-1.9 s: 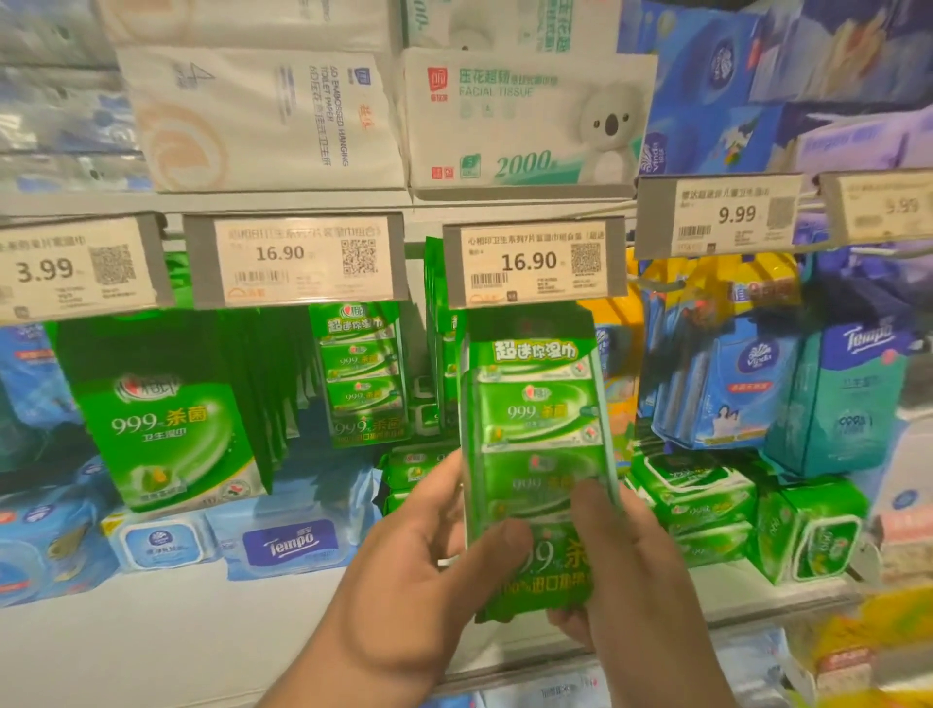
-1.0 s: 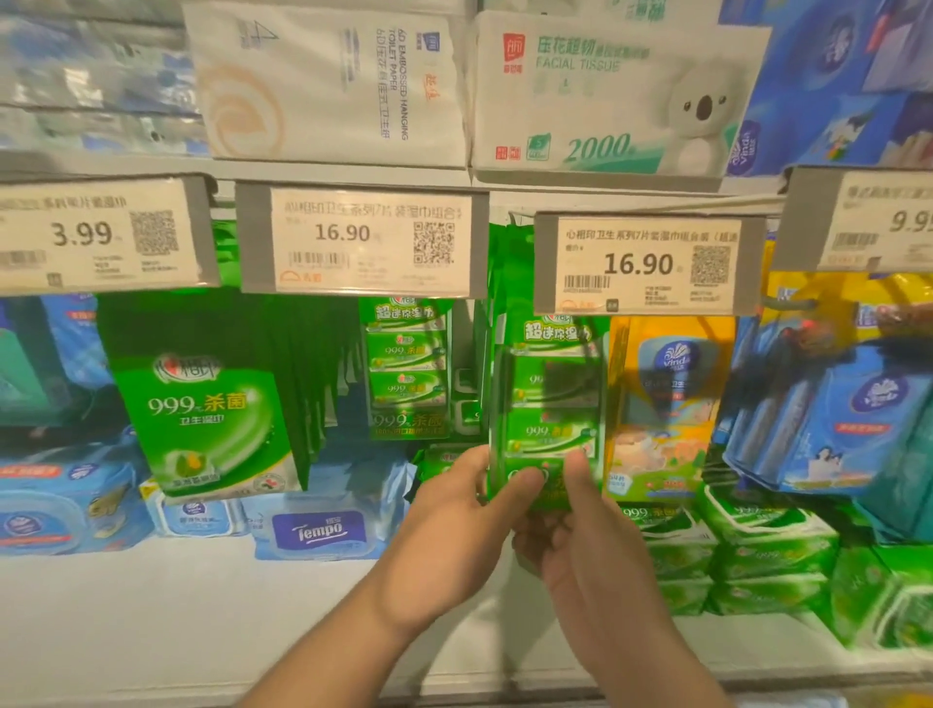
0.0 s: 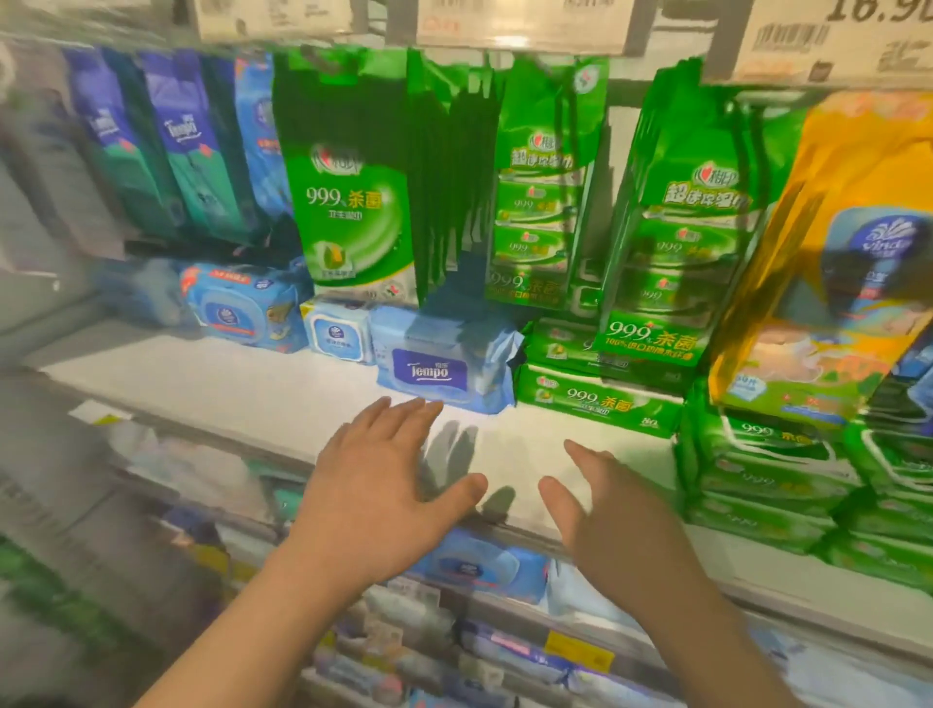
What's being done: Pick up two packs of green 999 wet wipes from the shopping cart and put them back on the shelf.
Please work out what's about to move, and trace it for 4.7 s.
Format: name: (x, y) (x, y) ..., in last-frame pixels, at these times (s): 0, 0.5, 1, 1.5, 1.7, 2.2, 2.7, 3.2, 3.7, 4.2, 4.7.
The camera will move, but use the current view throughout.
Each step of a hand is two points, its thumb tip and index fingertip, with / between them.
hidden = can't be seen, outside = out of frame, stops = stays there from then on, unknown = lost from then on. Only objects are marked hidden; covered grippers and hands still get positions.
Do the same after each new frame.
left hand: (483, 475)/(442, 398) (98, 595)/(94, 501) outside outside outside unknown
right hand: (544, 477)/(562, 436) (290, 505)/(318, 452) outside outside outside outside outside outside outside outside outside

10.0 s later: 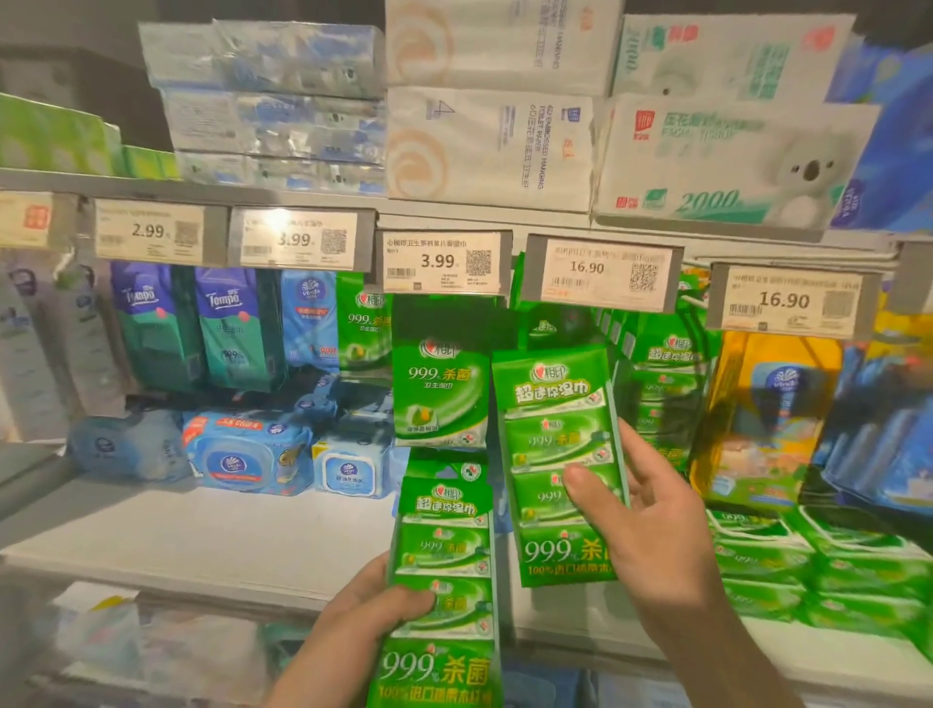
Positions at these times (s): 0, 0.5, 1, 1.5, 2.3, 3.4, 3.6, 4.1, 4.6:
green 999 mini wet wipes multipack: (560, 455) (572, 422) (561, 416) (552, 390) (563, 359) (563, 359) (563, 359) hidden hidden
green 999 mini wet wipes multipack: (442, 584) (441, 582) (444, 580) (446, 584) (462, 597) (564, 510) (567, 467) (584, 422) (570, 421)
left hand: (447, 682)/(460, 574) (442, 654)/(452, 574) (456, 652)/(451, 563) (442, 647)/(456, 578) (466, 659)/(466, 585) (591, 618)/(546, 536) (569, 565)/(552, 496) (574, 495)/(573, 438) (561, 479)/(564, 473)
right hand: (565, 479)/(579, 419) (578, 439)/(596, 388) (568, 484)/(561, 483) (564, 430)/(555, 455) (570, 493)/(564, 508) (592, 584)/(574, 546) (633, 529)/(586, 495) (607, 467)/(585, 463) (585, 459)/(570, 478)

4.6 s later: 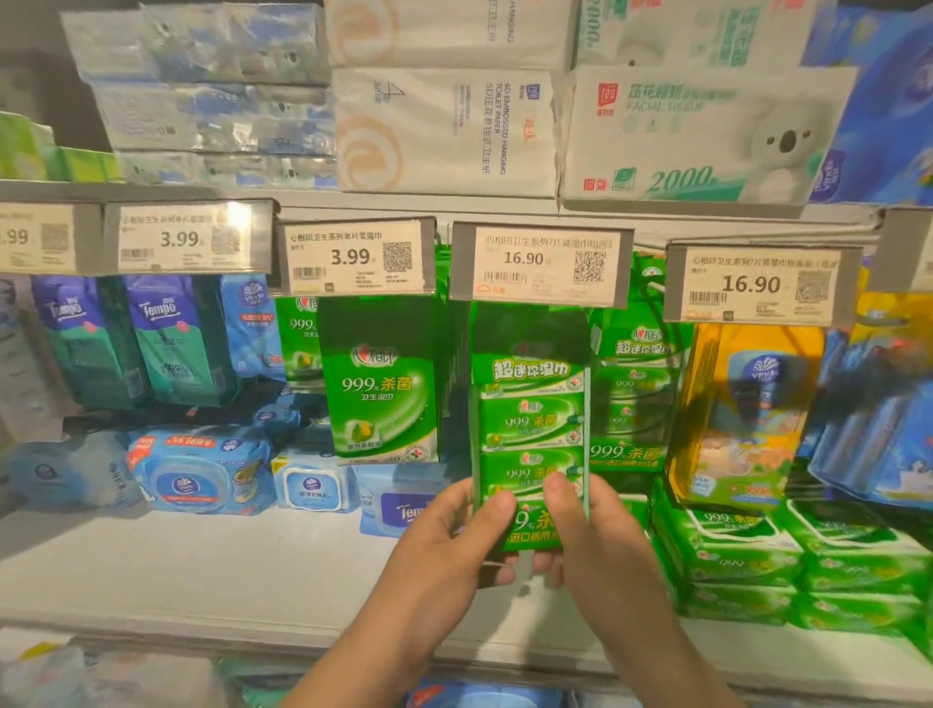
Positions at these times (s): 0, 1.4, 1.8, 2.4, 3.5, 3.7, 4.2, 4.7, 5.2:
green 999 mini wet wipes multipack: (532, 426) (510, 404) stops
left hand: (516, 496)/(525, 485) (400, 619)/(339, 568) outside/(69, 692) unknown
right hand: (546, 470)/(532, 490) (456, 575)/(457, 553) (278, 680)/(292, 614) outside unknown

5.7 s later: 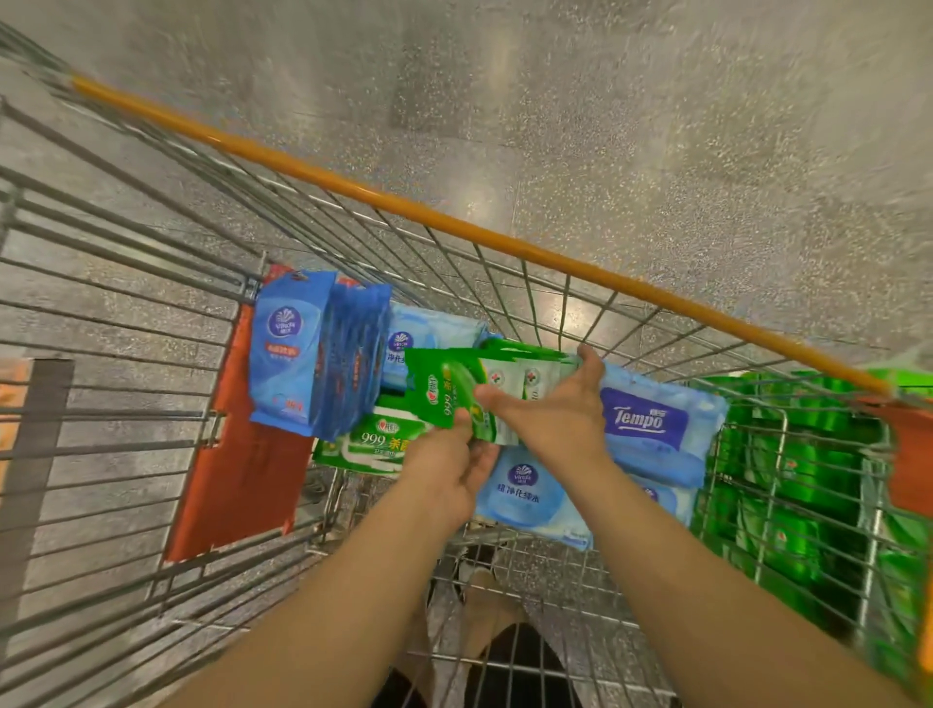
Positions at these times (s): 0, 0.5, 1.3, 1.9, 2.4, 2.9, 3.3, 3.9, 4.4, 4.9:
flat green 999 wet wipes pouch: (466, 391) (466, 386) (473, 361) hidden hidden hidden hidden hidden hidden hidden
left hand: (468, 414)/(476, 425) (479, 402)/(499, 412) (546, 411)/(499, 363) unknown
right hand: (473, 387)/(575, 347) (479, 389)/(544, 354) (537, 446)/(608, 385) unknown

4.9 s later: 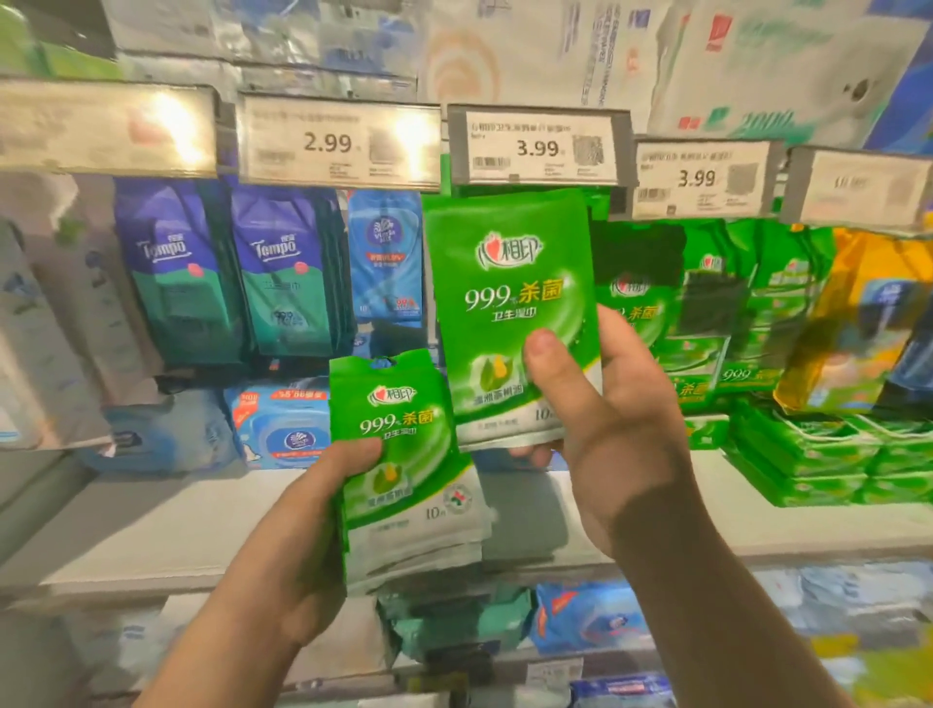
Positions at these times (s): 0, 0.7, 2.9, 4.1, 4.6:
flat green 999 wet wipes pouch: (515, 317) (495, 298) (513, 220) hidden hidden
flat green 999 wet wipes pouch: (405, 460) (386, 467) (530, 313) (491, 281) (488, 279)
flat green 999 wet wipes pouch: (413, 566) (402, 567) hidden hidden (387, 486)
left hand: (379, 464)/(411, 426) (350, 461)/(378, 462) unknown
right hand: (521, 334)/(521, 314) (500, 351)/(476, 372) (559, 328)/(576, 309) (498, 324)/(488, 340) (462, 388)/(464, 412)

